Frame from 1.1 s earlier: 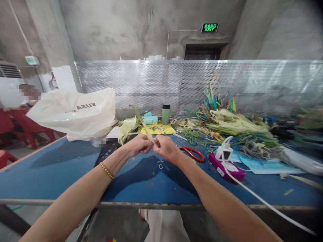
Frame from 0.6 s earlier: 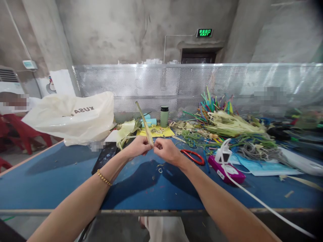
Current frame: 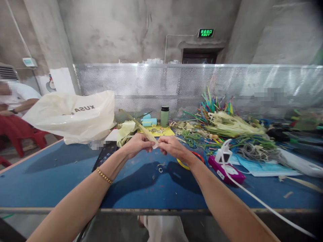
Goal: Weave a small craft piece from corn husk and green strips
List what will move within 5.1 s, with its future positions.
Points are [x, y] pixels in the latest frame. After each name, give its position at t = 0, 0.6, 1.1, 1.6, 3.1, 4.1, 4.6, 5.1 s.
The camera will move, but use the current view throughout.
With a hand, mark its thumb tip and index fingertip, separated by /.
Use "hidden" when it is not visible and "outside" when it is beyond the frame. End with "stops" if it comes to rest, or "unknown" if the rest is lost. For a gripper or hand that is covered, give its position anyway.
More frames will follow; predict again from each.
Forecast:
pale green corn husk strip: [143, 130] [128, 128] [119, 122] hidden [139, 126] [157, 126] [157, 124] [150, 124]
red and yellow handled scissors: [190, 159] [181, 155] [183, 151] [160, 141] [179, 151] [189, 153] stops
left hand: [156, 145]/[153, 148] [148, 135]/[146, 137] [140, 128]/[141, 134] unknown
right hand: [159, 147]/[159, 150] [185, 158]/[181, 154] [184, 152]/[179, 147] [153, 136]/[154, 142] [176, 146]/[177, 144] [156, 141]/[159, 145] [158, 145]/[158, 146] [156, 147]/[158, 147]

